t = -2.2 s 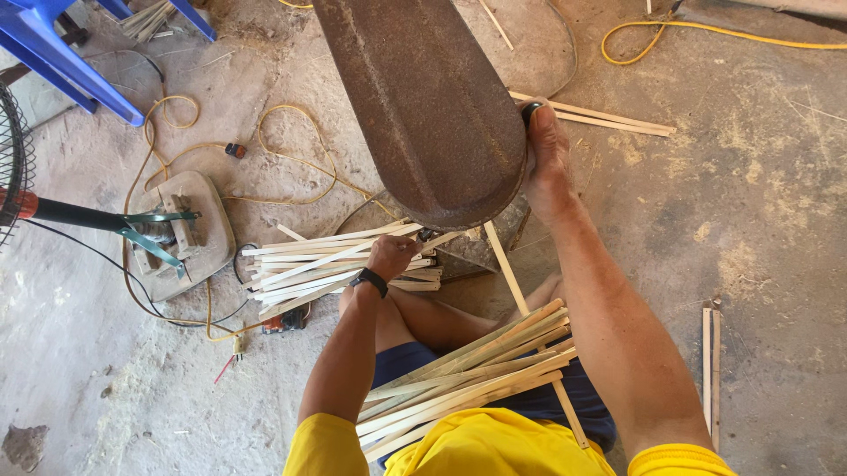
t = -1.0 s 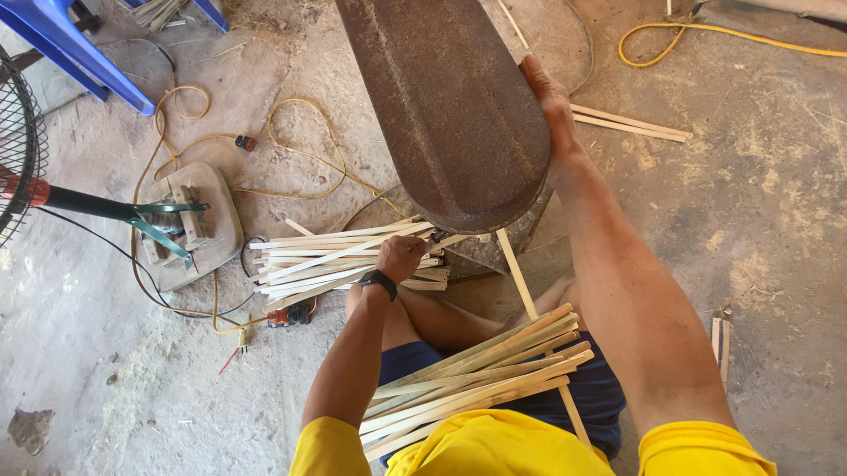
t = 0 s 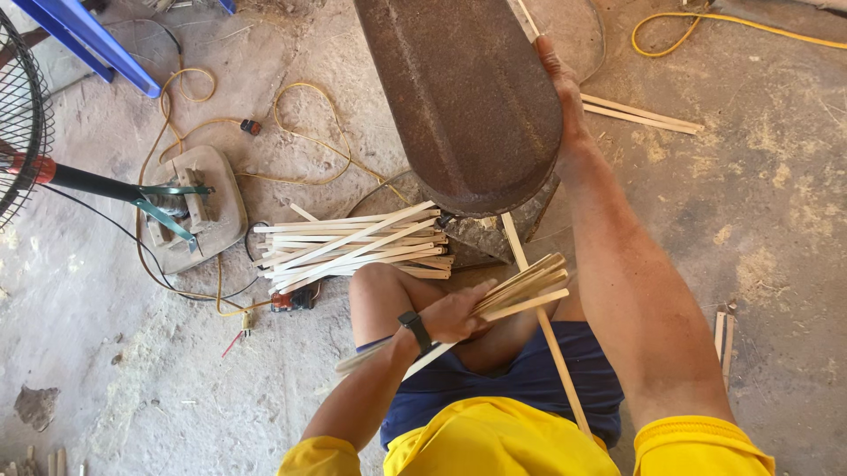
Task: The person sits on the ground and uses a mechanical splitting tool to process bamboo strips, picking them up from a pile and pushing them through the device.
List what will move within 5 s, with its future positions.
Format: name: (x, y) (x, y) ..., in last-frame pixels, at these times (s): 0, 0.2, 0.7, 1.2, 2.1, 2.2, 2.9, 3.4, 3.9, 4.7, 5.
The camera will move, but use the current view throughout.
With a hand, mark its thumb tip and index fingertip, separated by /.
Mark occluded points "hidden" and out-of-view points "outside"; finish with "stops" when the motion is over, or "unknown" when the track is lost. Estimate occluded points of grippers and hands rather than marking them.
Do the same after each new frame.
black lever knob: hidden hidden (532, 49) (528, 52) (562, 107) (564, 113) (577, 145) (534, 57) (537, 56) stops
bamboo strip: hidden hidden (426, 288) (379, 260) (374, 254) (374, 254) (375, 256) (374, 256) (354, 237) hidden hidden
bamboo strip: hidden hidden hidden hidden hidden hidden hidden hidden hidden (405, 291) (375, 268)
left hand: (483, 318)/(493, 281) (484, 275)/(484, 261) (468, 253)/(472, 243) (444, 234)/(436, 233) (444, 228)/(435, 231) (445, 228)/(436, 231) (446, 231)/(436, 235) (443, 231)/(437, 232) (414, 231)/(411, 221) (454, 250)/(455, 242) (434, 241)/(435, 237)
right hand: (544, 43)/(511, 56) (544, 43)/(514, 56) (543, 44)/(505, 54) (539, 49)/(503, 61) (580, 102)/(542, 105) (583, 105)/(548, 105) (592, 147)/(561, 137) (548, 48)/(510, 56) (549, 52)/(509, 60) (557, 55)/(514, 64) (557, 54)/(513, 66)

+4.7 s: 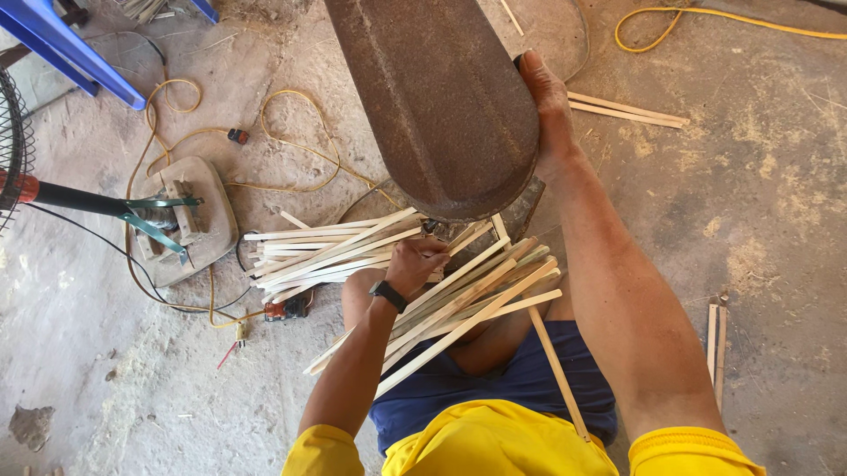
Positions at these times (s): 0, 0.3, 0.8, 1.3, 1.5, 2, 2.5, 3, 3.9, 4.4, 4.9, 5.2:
black lever knob: (519, 61) (520, 63) (522, 67) (529, 76) (523, 66) (523, 70) (544, 101) (552, 122) (537, 85) hidden hidden hidden
bamboo strip: (397, 296) (366, 274) (364, 264) (365, 261) (364, 260) (364, 262) (364, 264) (365, 264) (365, 265) hidden hidden hidden
left hand: (445, 253)/(445, 245) (425, 244)/(425, 240) (427, 237)/(420, 230) (428, 235)/(422, 230) (427, 234)/(423, 231) (427, 234)/(424, 231) (428, 237)/(423, 232) (430, 238)/(422, 232) (428, 239)/(425, 231) (429, 243)/(430, 242) (431, 245)/(430, 238) (433, 239)/(427, 230)
right hand: (535, 58)/(495, 68) (535, 58)/(494, 70) (536, 61)/(496, 73) (544, 77)/(503, 85) (539, 63)/(498, 71) (540, 66)/(498, 76) (564, 102)/(520, 103) (568, 121)/(535, 114) (537, 96)/(519, 104) (523, 50)/(488, 56) (524, 46)/(490, 55) (519, 53)/(489, 58)

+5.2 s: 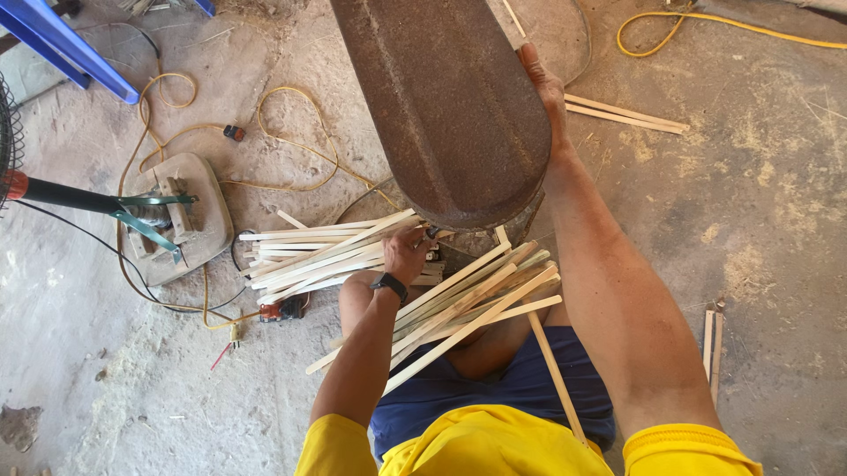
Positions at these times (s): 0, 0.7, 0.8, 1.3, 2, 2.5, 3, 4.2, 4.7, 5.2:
black lever knob: hidden (551, 94) (559, 110) (564, 134) (570, 155) (531, 61) (528, 59) (554, 105) (565, 136) (529, 58)
bamboo strip: (364, 264) (363, 262) (363, 262) (363, 262) (362, 265) (347, 251) hidden hidden hidden hidden
bamboo strip: hidden hidden hidden hidden hidden hidden (400, 294) (365, 263) stops
left hand: (433, 240)/(427, 230) (435, 237)/(427, 232) (436, 237)/(427, 230) (437, 236)/(427, 231) (436, 238)/(428, 232) (410, 236)/(409, 228) (455, 257)/(455, 249) (433, 237)/(424, 230) stops
right hand: (528, 54)/(496, 59) (567, 97)/(523, 109) (575, 112)/(530, 109) (580, 134)/(542, 125) (585, 158)/(555, 144) (546, 57)/(502, 62) (544, 60)/(500, 66) (568, 107)/(524, 110) (582, 137)/(546, 132) (543, 57)/(506, 67)

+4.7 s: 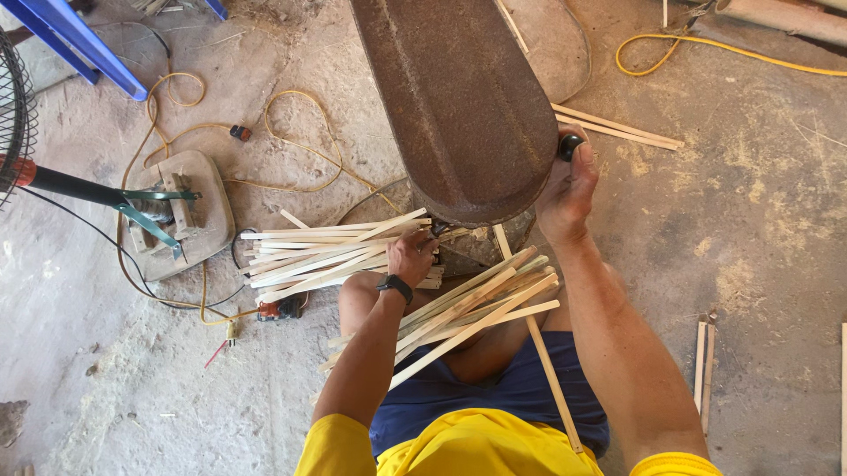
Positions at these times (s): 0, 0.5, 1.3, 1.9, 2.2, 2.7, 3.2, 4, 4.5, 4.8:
black lever knob: (570, 145) (537, 71) (533, 65) (531, 69) (541, 80) (549, 87) (559, 96) (568, 115) (565, 131) (567, 141)
bamboo strip: hidden hidden (382, 283) (362, 270) stops
left hand: (436, 242)/(427, 234) (435, 244)/(428, 238) (442, 256)/(447, 253) (425, 244)/(421, 241) (426, 244)/(422, 242) (425, 242)/(423, 241) (426, 238)/(424, 238) stops
right hand: (587, 147)/(552, 141) (550, 70)/(514, 79) (543, 69)/(502, 79) (544, 71)/(504, 85) (555, 83)/(511, 90) (566, 88)/(521, 93) (578, 101)/(532, 100) (585, 123)/(533, 116) (579, 140)/(536, 128) (584, 148)/(540, 134)

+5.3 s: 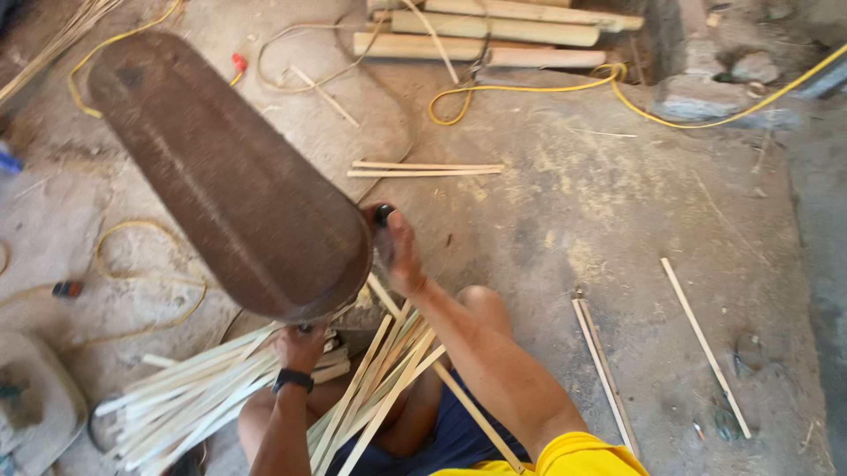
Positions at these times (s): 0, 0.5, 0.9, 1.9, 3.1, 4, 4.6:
black lever knob: (384, 214) (381, 228) (386, 229) (364, 208) hidden hidden (370, 208)
bamboo strip: (265, 377) (276, 363) (259, 377) (242, 388) hidden hidden hidden
bamboo strip: hidden hidden hidden hidden (309, 438) (248, 392) (251, 390)
left hand: (326, 319)/(307, 325) (326, 325)/(306, 337) (322, 322)/(303, 325) (315, 311)/(313, 318) (358, 365)/(355, 362) (324, 328)/(313, 333) (322, 326)/(310, 340)
right hand: (397, 218)/(364, 220) (394, 228)/(360, 233) (398, 231)/(366, 236) (368, 163)/(346, 174) (331, 144)/(310, 162) (329, 147)/(310, 167) (382, 192)/(362, 206)

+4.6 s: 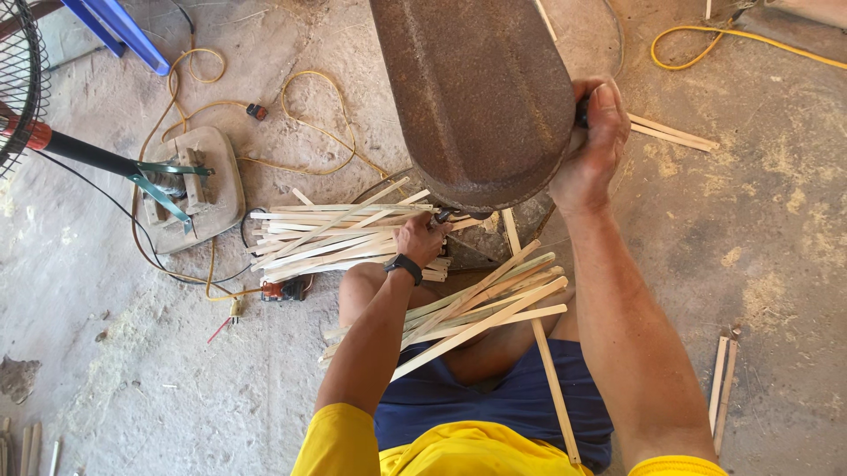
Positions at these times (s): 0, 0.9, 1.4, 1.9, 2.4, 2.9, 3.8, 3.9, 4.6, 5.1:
black lever knob: (582, 111) hidden hidden hidden hidden (580, 85) (587, 137) (586, 140) hidden hidden
bamboo strip: hidden hidden (439, 309) (373, 254) (376, 250) (375, 250) (374, 248) (373, 248) (371, 251) hidden
left hand: (450, 224)/(434, 232) (445, 227)/(432, 231) (494, 274)/(489, 268) (439, 231)/(433, 231) (444, 230)/(433, 232) (444, 229)/(432, 226) (445, 228)/(431, 237) (445, 228)/(432, 233) (443, 230)/(435, 230) (470, 251)/(465, 247)
right hand: (609, 95)/(572, 105) (557, 15)/(517, 34) (557, 19)/(518, 29) (559, 22)/(519, 36) (558, 28)/(522, 35) (607, 79)/(556, 83) (616, 122)/(577, 133) (617, 126)/(578, 134) (574, 25)/(546, 67) (563, 18)/(521, 32)

